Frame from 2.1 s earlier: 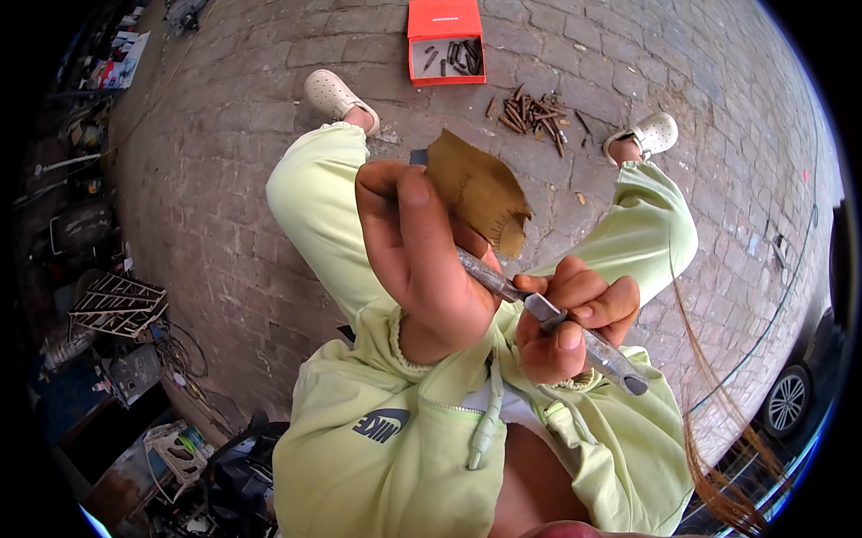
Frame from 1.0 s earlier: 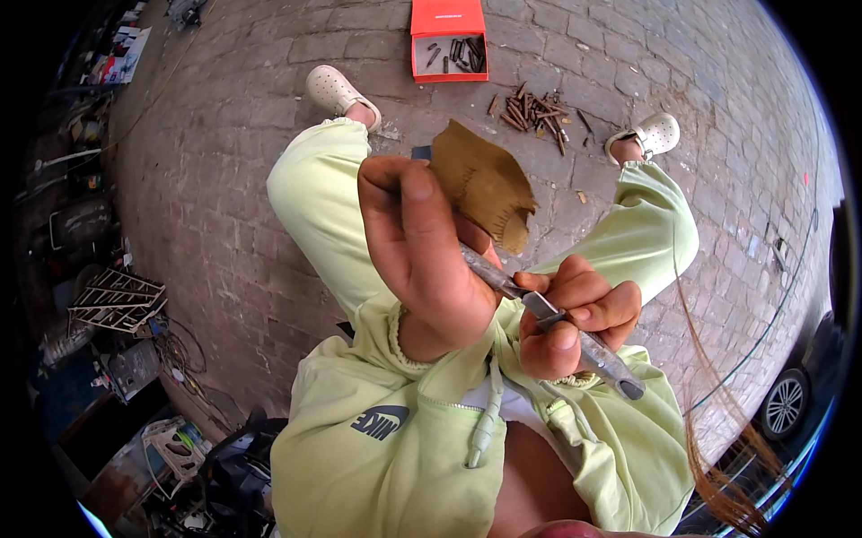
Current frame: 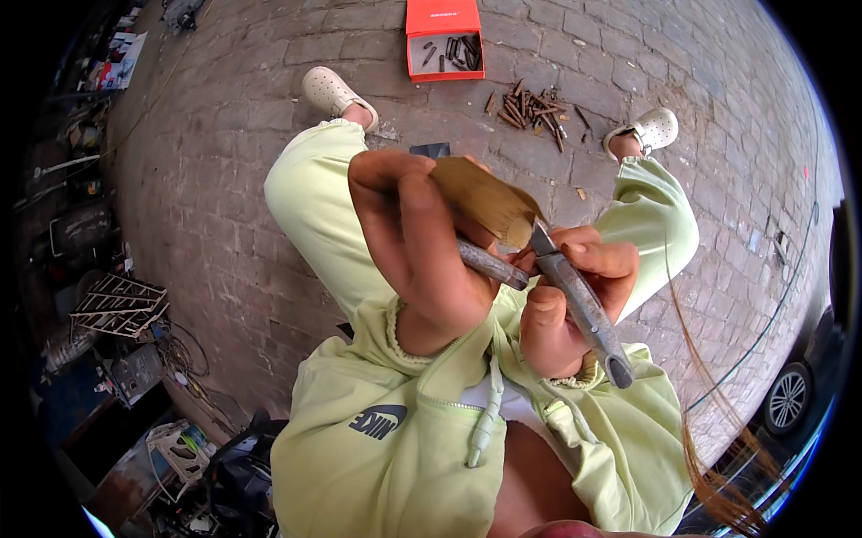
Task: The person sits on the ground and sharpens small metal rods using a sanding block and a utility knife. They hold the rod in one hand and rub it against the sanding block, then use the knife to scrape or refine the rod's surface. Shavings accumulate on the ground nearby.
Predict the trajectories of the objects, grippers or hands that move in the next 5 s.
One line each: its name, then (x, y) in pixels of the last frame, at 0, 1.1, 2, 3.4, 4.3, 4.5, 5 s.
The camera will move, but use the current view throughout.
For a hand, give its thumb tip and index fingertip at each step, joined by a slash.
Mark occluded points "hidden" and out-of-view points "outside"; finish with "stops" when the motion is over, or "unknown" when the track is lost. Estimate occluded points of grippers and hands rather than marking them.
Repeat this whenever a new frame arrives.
silver utility knife: (580, 301) (579, 335) (578, 334) (576, 332) (577, 330) stops
gray metal rod: (485, 261) (476, 256) (471, 260) (469, 256) stops
brown sandpaper piece: (488, 200) (471, 175) (458, 175) (458, 168) (463, 165) stops
left hand: (434, 205)/(431, 166) (381, 165)/(427, 151) (373, 170)/(421, 151) (376, 160)/(416, 152) (378, 157)/(432, 150) (376, 157)/(429, 149) (378, 156)/(434, 144)
right hand: (526, 297)/(579, 248) (536, 323)/(570, 289) (538, 323)/(567, 289) (535, 322)/(564, 286) (533, 320)/(561, 286) stops

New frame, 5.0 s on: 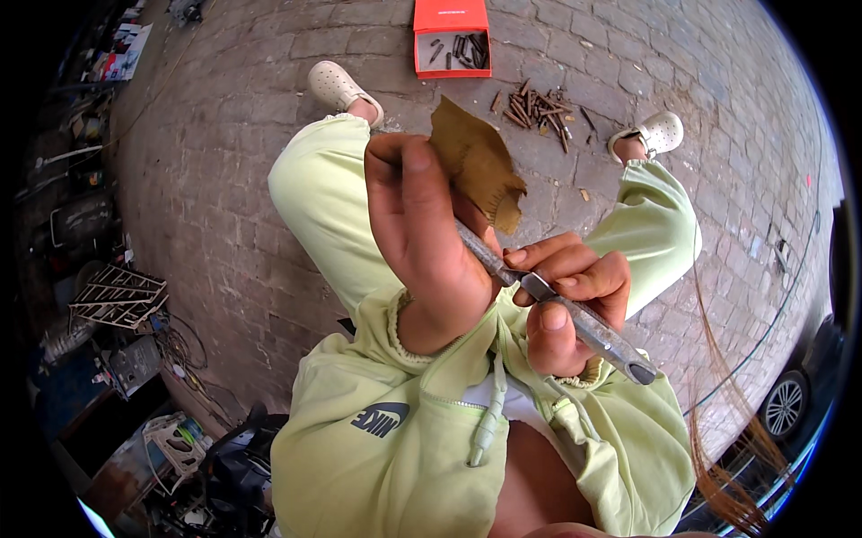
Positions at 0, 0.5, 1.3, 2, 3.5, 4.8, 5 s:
brown sandpaper piece: (478, 161) (481, 162) (488, 161) (477, 187) (466, 188) (471, 180) (473, 183)
left hand: (391, 150)/(447, 140) (395, 151)/(450, 141) (408, 141)/(456, 126) (400, 167)/(432, 161) (395, 168)/(422, 151) (403, 164)/(436, 148) (414, 176)/(430, 143)
right hand: (539, 315)/(566, 288) (557, 308)/(574, 277) (560, 283)/(584, 218) (569, 308)/(591, 285) (563, 302)/(578, 285) stops

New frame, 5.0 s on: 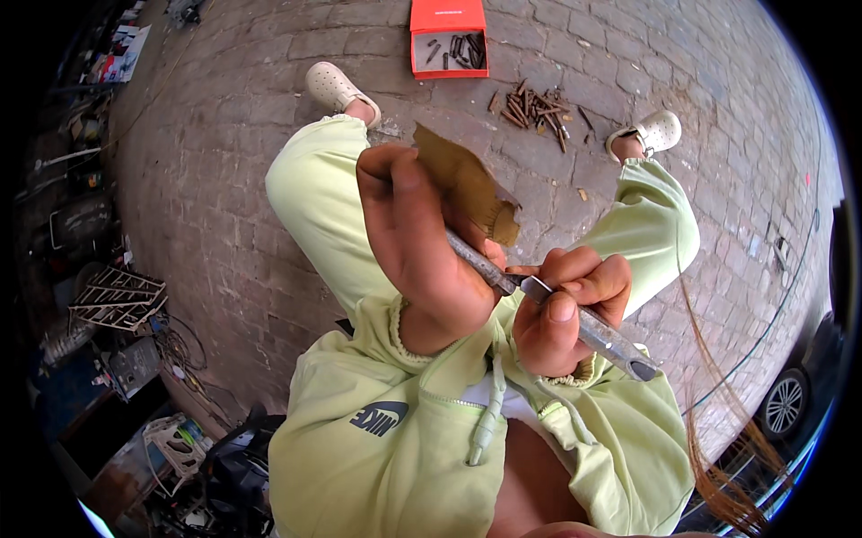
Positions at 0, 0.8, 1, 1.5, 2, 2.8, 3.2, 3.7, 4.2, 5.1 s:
silver utility knife: (590, 328) (587, 329) (589, 325) (590, 322) (582, 304) (604, 287) (589, 327) (581, 330) (575, 330) (572, 329)
brown sandpaper piece: (467, 183) (469, 182) (472, 180) (471, 183) (477, 193) (467, 171) (454, 183) (454, 187) (450, 182) (450, 178)
left hand: (408, 177)/(425, 144) (403, 172)/(433, 150) (400, 162)/(429, 153) (400, 163)/(427, 150) (403, 163)/(421, 141) (398, 153)/(423, 138) (380, 163)/(405, 137) (375, 168)/(404, 138) (374, 165)/(423, 152) (386, 166)/(432, 152)
right hand: (559, 302)/(575, 284) (554, 306)/(573, 288) (557, 303)/(575, 286) (562, 301)/(577, 280) (514, 278)/(551, 231) (611, 313)/(582, 218) (563, 314)/(580, 282) (549, 316)/(570, 290) (543, 319)/(567, 292) (541, 312)/(564, 290)

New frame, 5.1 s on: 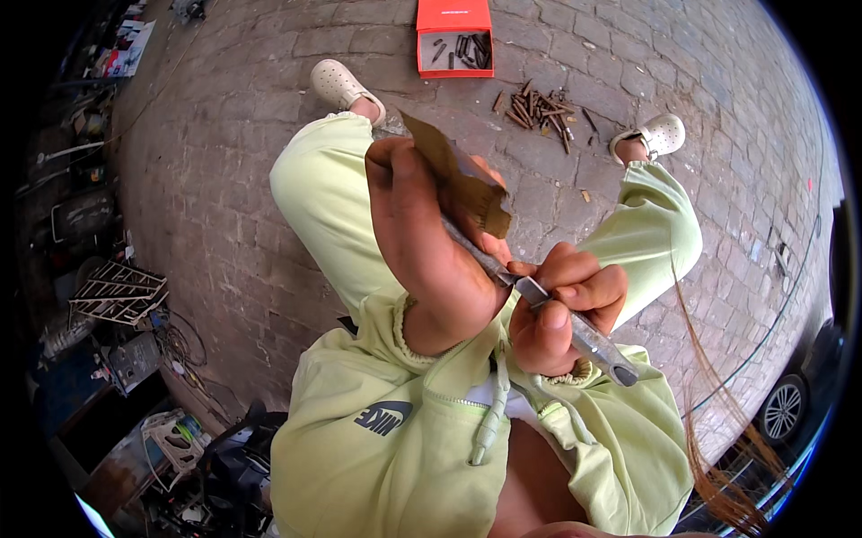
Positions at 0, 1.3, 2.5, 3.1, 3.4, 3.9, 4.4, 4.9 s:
silver utility knife: (578, 330) (583, 324) (578, 330) (580, 326) (594, 298) (585, 305) (592, 321) (581, 326)
brown sandpaper piece: (459, 176) (462, 175) (460, 175) (461, 171) (458, 170) (485, 166) (461, 175) (452, 180)
left hand: (396, 162)/(442, 150) (387, 154)/(429, 150) (391, 161)/(443, 153) (401, 159)/(435, 152) (387, 148)/(427, 143) (413, 153)/(442, 140) (403, 168)/(437, 141) (373, 165)/(425, 150)
right hand: (547, 312)/(570, 290) (555, 311)/(573, 287) (547, 316)/(570, 292) (548, 308)/(573, 286) (589, 295)/(588, 247) (501, 281)/(565, 237) (569, 312)/(574, 272) (553, 314)/(567, 283)

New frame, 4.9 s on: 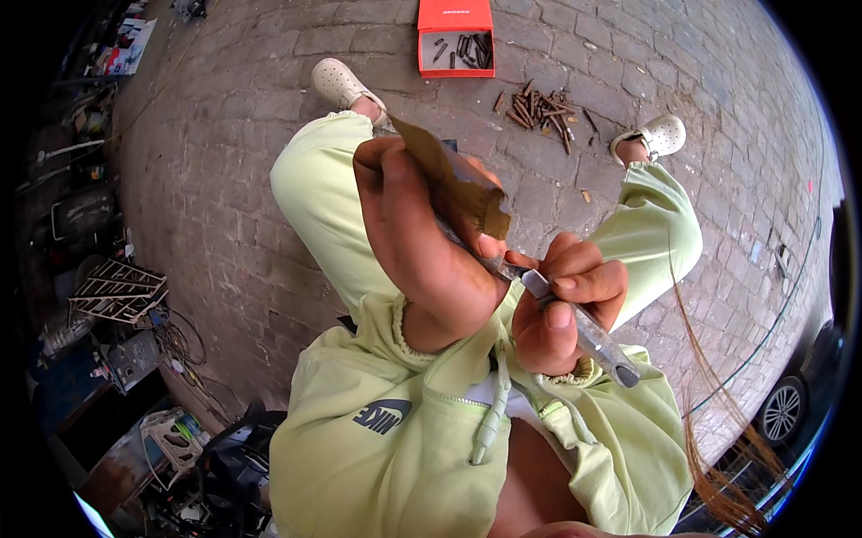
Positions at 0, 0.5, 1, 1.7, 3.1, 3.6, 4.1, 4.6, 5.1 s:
brown sandpaper piece: (454, 179) (452, 179) (452, 180) (451, 177) (451, 172) (453, 170) (455, 172) (490, 162) (527, 160)
left hand: (375, 164)/(427, 149) (373, 159)/(424, 148) (376, 151)/(426, 152) (378, 152)/(423, 159) (388, 152)/(420, 152) (386, 152)/(426, 154) (388, 150)/(424, 155) (445, 133)/(473, 165) (503, 146)/(530, 165)
right hand: (555, 314)/(568, 283) (550, 315)/(559, 287) (545, 317)/(559, 287) (540, 322)/(554, 293) (543, 316)/(555, 289) (550, 312)/(556, 287) (549, 311)/(557, 285) (558, 314)/(569, 284) (541, 313)/(556, 290)

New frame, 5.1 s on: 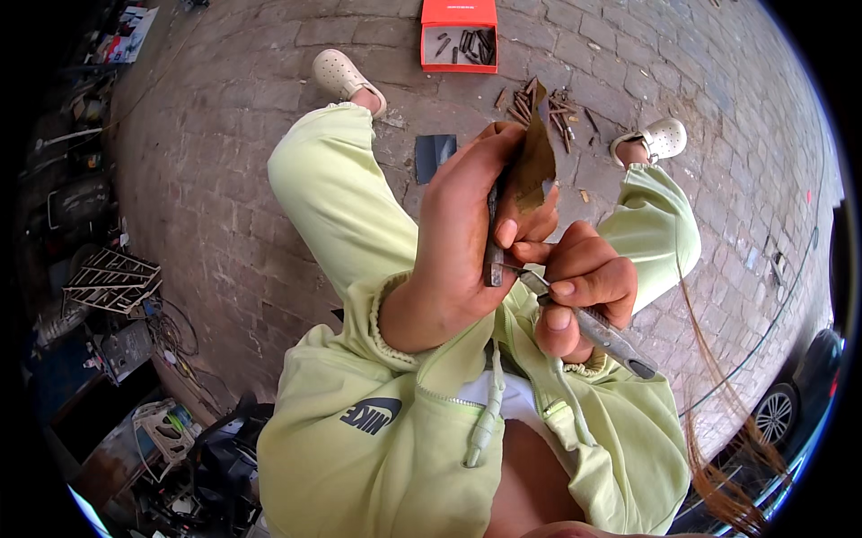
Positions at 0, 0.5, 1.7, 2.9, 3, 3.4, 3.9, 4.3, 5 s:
silver utility knife: (586, 320) (588, 315) (589, 317) (588, 299) (586, 292) (584, 315) (571, 320) stops
brown sandpaper piece: (533, 155) (533, 157) (538, 157) (496, 148) (486, 141) (474, 135) stops
left hand: (509, 140)/(536, 160) (503, 145)/(529, 165) (515, 151)/(535, 166) (428, 132)/(474, 119) (426, 128)/(470, 108) (419, 116)/(449, 130) (410, 120)/(444, 136) (424, 124)/(452, 143) (415, 117)/(449, 148)
right hand: (543, 311)/(559, 289) (544, 305)/(560, 280) (551, 308)/(570, 283) (507, 260)/(570, 220) (531, 267)/(572, 211) (564, 291)/(563, 258) (541, 297)/(559, 276) stops

